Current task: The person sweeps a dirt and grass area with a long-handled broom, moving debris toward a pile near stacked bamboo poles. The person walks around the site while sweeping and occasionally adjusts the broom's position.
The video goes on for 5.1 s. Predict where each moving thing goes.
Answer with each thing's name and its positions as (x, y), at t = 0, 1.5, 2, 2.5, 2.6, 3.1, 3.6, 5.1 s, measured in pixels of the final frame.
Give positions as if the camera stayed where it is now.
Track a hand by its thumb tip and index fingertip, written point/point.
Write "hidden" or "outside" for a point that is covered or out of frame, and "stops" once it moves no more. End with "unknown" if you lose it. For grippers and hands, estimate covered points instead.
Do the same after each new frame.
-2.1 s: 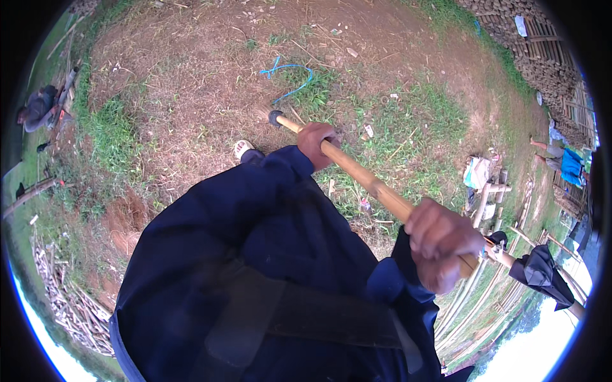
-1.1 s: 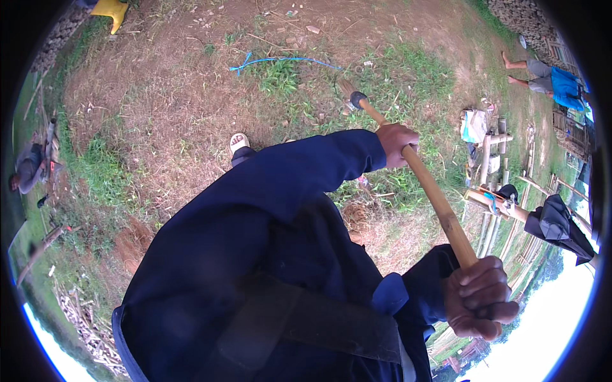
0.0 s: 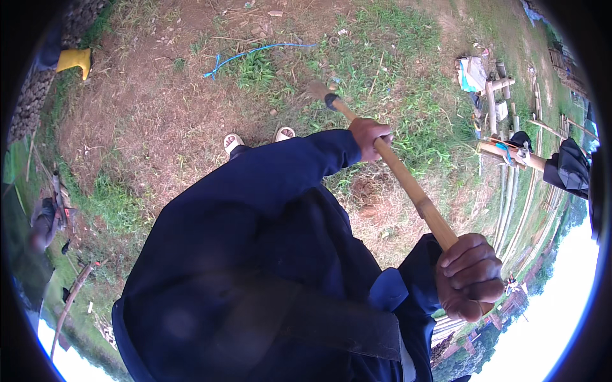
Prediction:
long bamboo-handled broom: (378, 143) (443, 138) (407, 126) (273, 100) (237, 92) outside outside hidden
long blue string: (256, 50) (256, 50) (256, 50) (256, 50) (256, 50) (263, 18) (251, 32) outside
left hand: (389, 143)/(384, 141) (442, 145)/(435, 142) (404, 127)/(397, 123) (291, 113)/(277, 107) (250, 88)/(248, 98) outside/(297, 9) (283, 8)/(285, 19) outside
right hand: (470, 327)/(466, 292) (512, 316)/(499, 295) (497, 282)/(480, 260) (493, 212)/(456, 198) (428, 144)/(394, 147) unknown

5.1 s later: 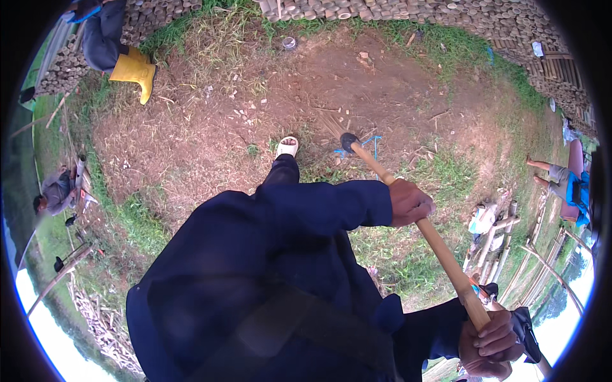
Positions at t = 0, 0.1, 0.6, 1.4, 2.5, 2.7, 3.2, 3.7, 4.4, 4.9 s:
long bamboo-handled broom: (413, 208) (377, 153) (378, 110) (411, 122) (417, 270) (434, 296) (431, 230) (481, 161) (480, 177) (477, 241)
long blue string: (363, 145) (363, 145) (363, 145) (363, 145) (363, 145) (395, 203) (383, 185) stops
small round plastic cup: (289, 43) (289, 43) (289, 43) (352, 63) (437, 228) (441, 244) (379, 176) stops
left hand: (428, 208)/(424, 208) (393, 160)/(389, 162) (396, 118)/(385, 126) (425, 137)/(412, 143) (406, 254)/(395, 253) (429, 290)/(417, 287) (415, 220)/(403, 220) (469, 165)/(458, 163) (450, 192)/(455, 188) (458, 249)/(444, 245)
right hand: (503, 363)/(491, 351) (536, 323)/(510, 318) (554, 286)/(523, 282) outside/(487, 371) (433, 359)/(422, 354) outside (460, 329)/(445, 325) (528, 304)/(514, 298) (542, 320)/(529, 313) (508, 367)/(494, 361)

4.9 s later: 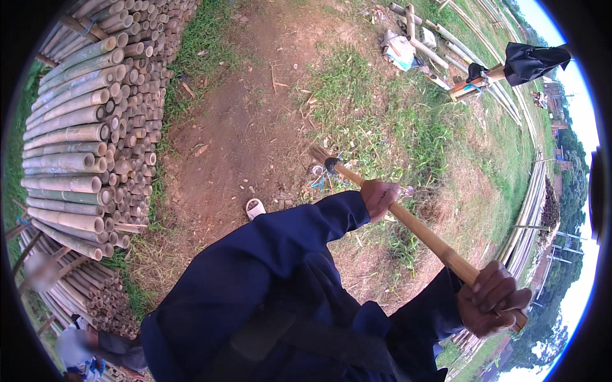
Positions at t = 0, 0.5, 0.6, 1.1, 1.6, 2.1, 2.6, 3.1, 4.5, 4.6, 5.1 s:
long bamboo-handled broom: (387, 203) (358, 122) (365, 134) (441, 174) (374, 101) (332, 42) (395, 61) (389, 63) outside outside outside
left hand: (397, 189)/(387, 198) (356, 110)/(357, 113) (362, 127)/(364, 131) (442, 175)/(431, 184) (377, 123)/(374, 129) (339, 66)/(335, 75) (400, 84)/(391, 97) (399, 88)/(389, 100) outside outside outside
right hand: (509, 322)/(500, 305) (398, 151)/(390, 158) (405, 153)/(397, 163) (535, 247)/(519, 238) (475, 108)/(462, 128) (464, 58)/(449, 74) (534, 68)/(524, 89) (529, 48)/(529, 73) unknown

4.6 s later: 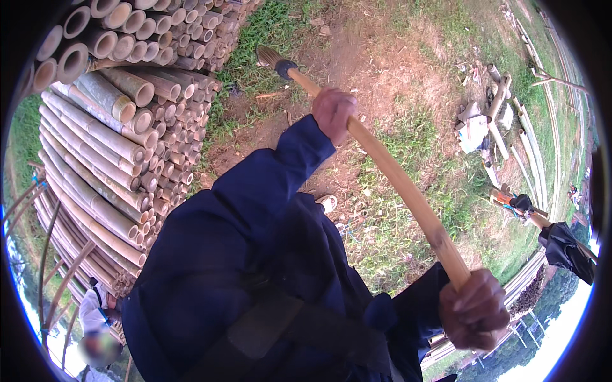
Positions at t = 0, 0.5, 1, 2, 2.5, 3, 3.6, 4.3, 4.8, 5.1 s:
long bamboo-handled broom: (342, 117) (384, 164) (383, 168) (330, 94) (375, 173) (427, 216) (441, 247) (418, 272) (373, 138) (397, 113)
left hand: (342, 100)/(339, 113) (376, 155)/(374, 154) (380, 161)/(374, 162) (331, 80)/(321, 93) (374, 164)/(367, 170) (423, 210)/(413, 211) (427, 224)/(415, 227) (413, 260)/(400, 263) (357, 119)/(347, 125) (404, 122)/(386, 134)
right hand: (488, 336)/(468, 317) outside/(485, 366) (446, 366)/(439, 345) (478, 244)/(459, 241) (487, 376)/(488, 354) outside/(462, 376) (468, 365)/(466, 352) (447, 372)/(435, 370) (482, 279)/(463, 274) (563, 288)/(539, 297)

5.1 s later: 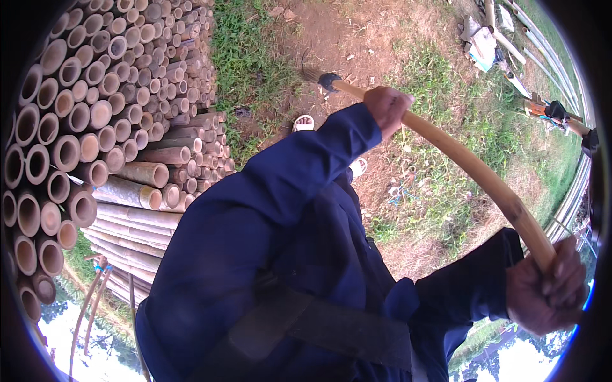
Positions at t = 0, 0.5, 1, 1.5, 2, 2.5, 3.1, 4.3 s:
long bamboo-handled broom: (394, 112) (349, 93) (326, 119) (422, 164) (480, 130) (461, 26) outside (504, 42)
small white and purple wrapper: hidden hidden (260, 67) (356, 22) (366, 7) hidden hidden (443, 21)
left hand: (410, 98)/(396, 116) (364, 86)/(360, 96) (319, 105)/(314, 117) (413, 149)/(402, 154) (478, 129)/(465, 134) (456, 53)/(447, 62) outside (500, 71)/(486, 80)

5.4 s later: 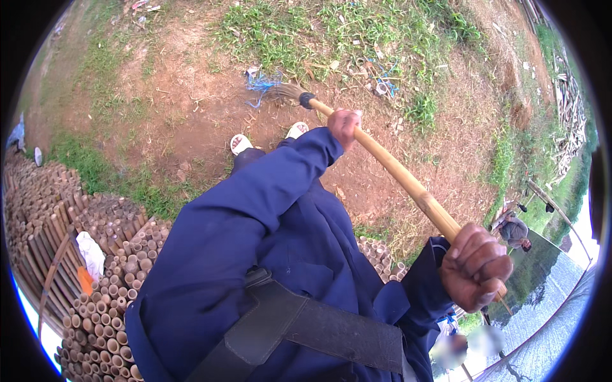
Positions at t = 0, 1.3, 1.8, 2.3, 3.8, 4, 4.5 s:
long bamboo-handled broom: (352, 130) (288, 150) (397, 132) (448, 131) (458, 27) outside (483, 35)
tangled bundle of blue twine: (260, 86) (256, 92) (315, 51) (357, 53) outside outside (378, 28)
small white and purple wrapper: (251, 72) (291, 55) (291, 55) (291, 55) (291, 55) (291, 55) hidden
left hand: (360, 117)/(354, 129) (319, 140)/(317, 149) (404, 117)/(391, 133) (436, 114)/(425, 127) (450, 41)/(440, 51) outside/(368, 6) (478, 65)/(459, 70)
right hand: (498, 295)/(476, 280) (469, 368)/(449, 345) outside/(469, 364) (516, 273)/(496, 271) (590, 221)/(576, 218) (535, 51)/(524, 56) unknown

